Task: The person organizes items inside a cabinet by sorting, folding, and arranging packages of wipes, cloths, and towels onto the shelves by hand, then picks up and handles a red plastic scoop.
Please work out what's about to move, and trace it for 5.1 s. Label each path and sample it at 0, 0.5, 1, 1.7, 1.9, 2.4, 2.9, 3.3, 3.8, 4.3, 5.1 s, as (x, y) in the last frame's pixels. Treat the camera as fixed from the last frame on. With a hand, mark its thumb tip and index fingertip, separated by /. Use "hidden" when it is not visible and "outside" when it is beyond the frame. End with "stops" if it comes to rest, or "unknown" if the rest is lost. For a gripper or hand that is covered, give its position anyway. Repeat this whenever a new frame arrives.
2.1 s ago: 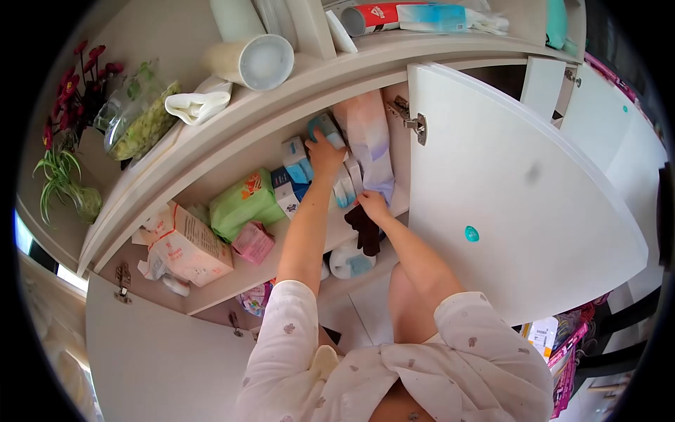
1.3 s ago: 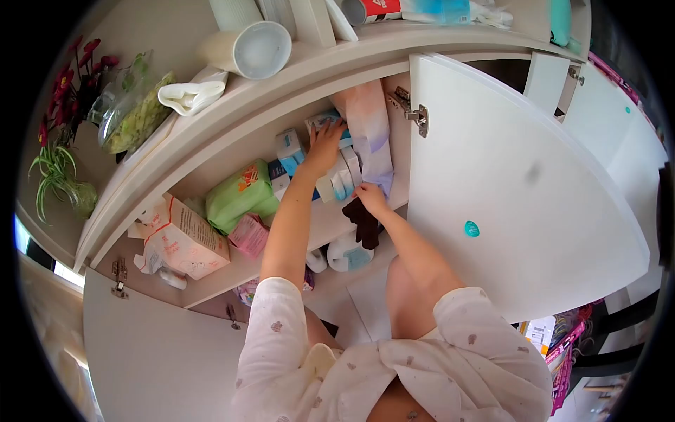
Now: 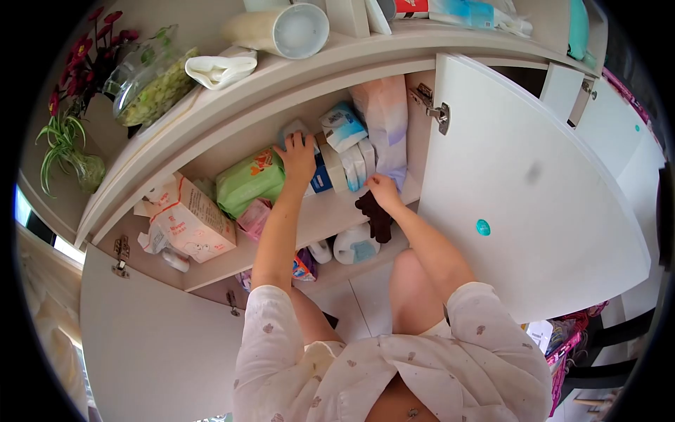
dark brown cloth: (376, 215) (360, 180) (344, 171) (361, 172) (360, 194) (327, 233) (330, 297) (358, 290) (337, 278) (353, 264) (370, 197)
small blue tissue pack: (295, 135) (288, 137) (302, 136) (317, 136) stops
pink tissue pack: (254, 218) (254, 218) (254, 218) (254, 218) (254, 218) (267, 228) (296, 257) (319, 272) (300, 235) (292, 143) (293, 145)
left hand: (306, 156)/(304, 137) (295, 159)/(300, 144) (305, 136)/(282, 138) (306, 134)/(285, 128) (292, 179)/(280, 175) (263, 226)/(258, 219) (307, 256)/(294, 250) (302, 266)/(288, 248) (304, 235)/(274, 224) (281, 128)/(278, 128) (375, 205)/(367, 172)
right hand: (365, 179)/(365, 180) (328, 149)/(360, 118) (341, 116)/(327, 135) (351, 127)/(351, 138) (352, 149)/(346, 160) (325, 209)/(317, 205) (304, 252)/(302, 238) (334, 239)/(312, 250) (320, 241)/(318, 239) (355, 243)/(352, 242) (371, 173)/(371, 162)

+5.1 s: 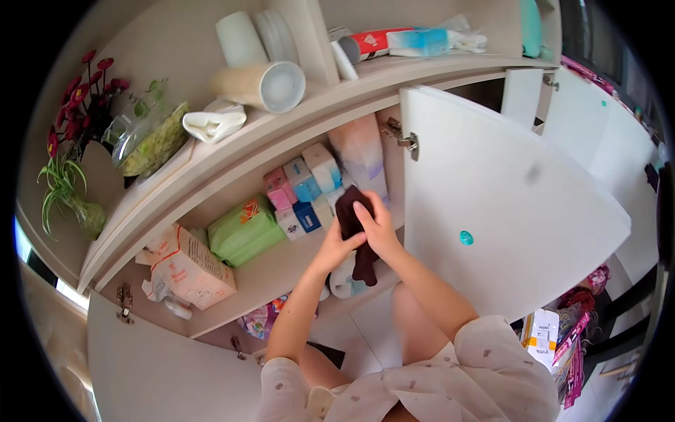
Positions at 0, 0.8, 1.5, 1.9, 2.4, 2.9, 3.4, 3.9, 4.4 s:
dark brown cloth: (356, 227) (358, 214) (293, 261) (324, 316) (291, 302) (279, 311) (282, 301) (328, 330) (317, 338)
blue and white soft tissue pack: (417, 42) (426, 39) (338, 287) (343, 299) (324, 329) (311, 313) (313, 308) (327, 291) (317, 298)
left hand: (362, 234)/(351, 205) (349, 198)/(347, 186) (296, 303)/(299, 263) (344, 342)/(333, 321) (295, 310)/(286, 297) (296, 309)/(285, 300) (287, 309)/(283, 295) (301, 298)/(306, 290) (307, 305)/(299, 299)
right hand: (354, 205)/(353, 195) (410, 30)/(408, 31) (369, 324)/(358, 313) (337, 294)/(326, 288) (318, 323)/(310, 316) (322, 296)/(317, 281) (311, 309)/(306, 290) (338, 284)/(321, 278) (327, 289)/(320, 285)

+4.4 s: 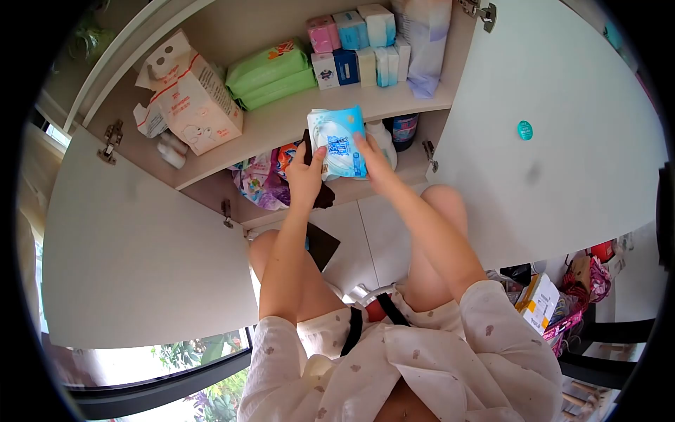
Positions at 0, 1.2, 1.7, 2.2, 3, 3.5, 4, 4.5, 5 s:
dark brown cloth: (323, 194) (322, 182) (305, 171) (311, 144) (313, 67) (400, 1) outside outside outside
blue and white soft tissue pack: (337, 142) (361, 44) (354, 6) (355, 3) (318, 12) (334, 7) stops
left hand: (324, 147)/(315, 141) (307, 151)/(311, 152) (289, 145)/(294, 145) (298, 125)/(302, 122) (315, 35)/(298, 8) outside unknown
right hand: (354, 132)/(344, 134) (377, 36)/(363, 46) outside outside (315, 18)/outside (420, 12)/(431, 15) unknown

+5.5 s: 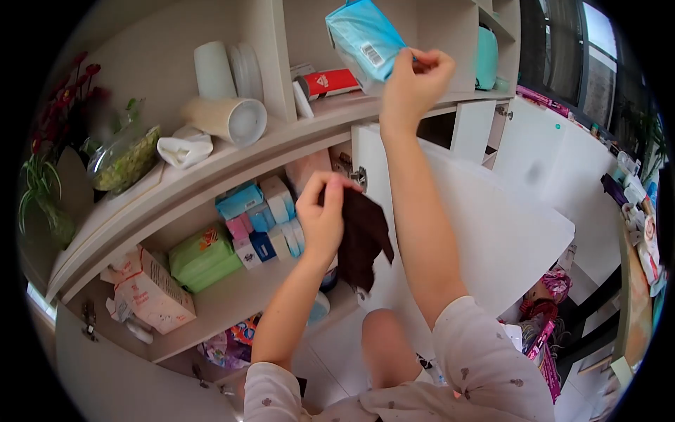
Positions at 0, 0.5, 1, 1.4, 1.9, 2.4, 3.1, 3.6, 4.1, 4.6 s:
dark brown cloth: (363, 238) (276, 371) (259, 384) (271, 354) (271, 350) (281, 352) (281, 370) (274, 340) (281, 338) (280, 369)
blue and white soft tissue pack: (365, 42) (276, 332) (289, 344) (283, 332) (282, 352) (271, 333) (274, 335) (262, 319) (287, 335) (276, 344)
left hand: (333, 177)/(344, 180) (260, 336)/(251, 320) (251, 359)/(243, 369) (296, 366)/(290, 360) (256, 341)/(250, 327) (275, 343)/(269, 338) (261, 339)/(260, 335) (298, 353)/(279, 330) (287, 347)/(277, 330) (253, 341)/(268, 331)
right hand: (402, 53)/(420, 56) (274, 325)/(266, 312) (293, 326)/(281, 332) (289, 327)/(277, 335) (280, 344)/(274, 341) (275, 341)/(276, 318) (288, 314)/(267, 321) (281, 320)/(267, 321) (286, 326)/(284, 320) (279, 345)/(276, 327)

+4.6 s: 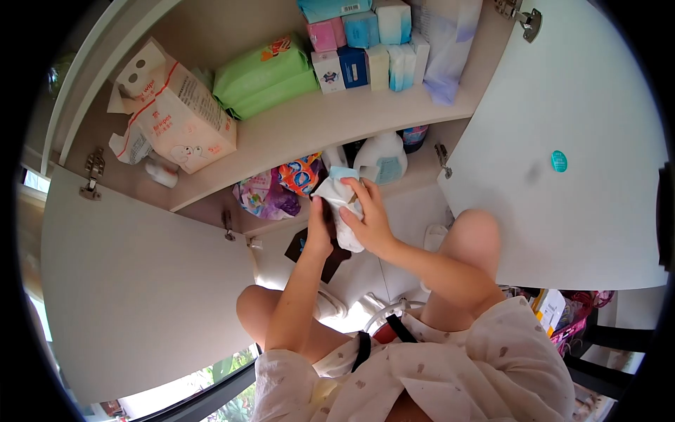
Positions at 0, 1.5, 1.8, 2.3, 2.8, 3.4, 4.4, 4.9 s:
dark brown cloth: (331, 241) (331, 202) (339, 200) (348, 199) (353, 199) (380, 209) (385, 206) (388, 205)
blue and white soft tissue pack: (344, 206) outside outside outside stops
left hand: (307, 193)/(332, 183) (325, 171)/(322, 174) (335, 174)/(331, 180) (348, 179)/(342, 182) (354, 180)/(347, 181) (351, 199)/(334, 169) unknown
right hand: (343, 206)/(348, 180) outside/(411, 5) outside outside/(411, 6) (375, 15)/outside (375, 190)/(371, 174) unknown

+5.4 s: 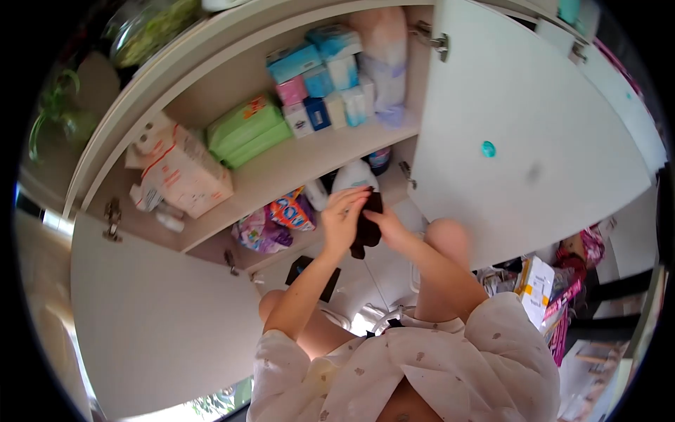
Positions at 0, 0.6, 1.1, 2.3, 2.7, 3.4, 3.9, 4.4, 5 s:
dark brown cloth: (367, 225) (435, 248) (460, 257) hidden hidden hidden hidden hidden (525, 303)
large white package with red label: hidden hidden hidden hidden hidden hidden hidden (546, 297) (433, 269)
left hand: (361, 203)/(360, 190) (425, 244)/(427, 237) (456, 237)/(463, 230) unknown
right hand: (363, 210)/(359, 199) (437, 243)/(447, 238) (484, 262)/(486, 251) unknown

